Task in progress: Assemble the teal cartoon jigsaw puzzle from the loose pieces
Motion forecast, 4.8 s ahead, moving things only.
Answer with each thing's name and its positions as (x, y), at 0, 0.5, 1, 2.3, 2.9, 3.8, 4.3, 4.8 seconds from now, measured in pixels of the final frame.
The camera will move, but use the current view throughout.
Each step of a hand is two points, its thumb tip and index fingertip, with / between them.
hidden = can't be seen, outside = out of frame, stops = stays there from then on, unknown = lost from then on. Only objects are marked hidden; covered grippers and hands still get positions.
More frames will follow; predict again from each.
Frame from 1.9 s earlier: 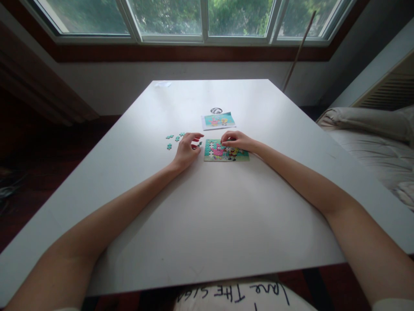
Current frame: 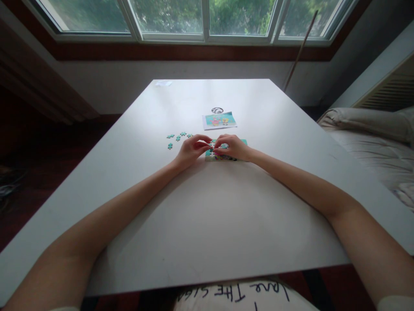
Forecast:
small teal jigsaw piece: (213, 148) (214, 146) (213, 147) (228, 142) (227, 143) (238, 130) (238, 129) (240, 138)
right hand: (213, 150)/(215, 152) (212, 147)/(215, 150) (211, 151)/(215, 150) (227, 144)/(232, 141) (227, 146)/(230, 142) (239, 130)/(241, 128) (240, 131)/(241, 127) (240, 136)/(241, 133)

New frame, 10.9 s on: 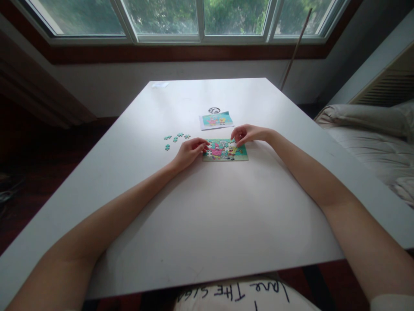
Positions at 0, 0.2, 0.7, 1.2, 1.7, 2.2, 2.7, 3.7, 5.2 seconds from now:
left hand: (208, 145)/(208, 146) (208, 145)/(209, 146) (208, 145)/(209, 145) (209, 145)/(208, 146) (200, 145)/(205, 142) (195, 151)/(204, 146) (195, 149)/(204, 145) (192, 148)/(200, 143) (191, 148)/(201, 144)
right hand: (237, 147)/(232, 141) (238, 148)/(232, 141) (238, 149)/(230, 142) (239, 149)/(230, 143) (233, 140)/(231, 139) (232, 137)/(232, 137) stops

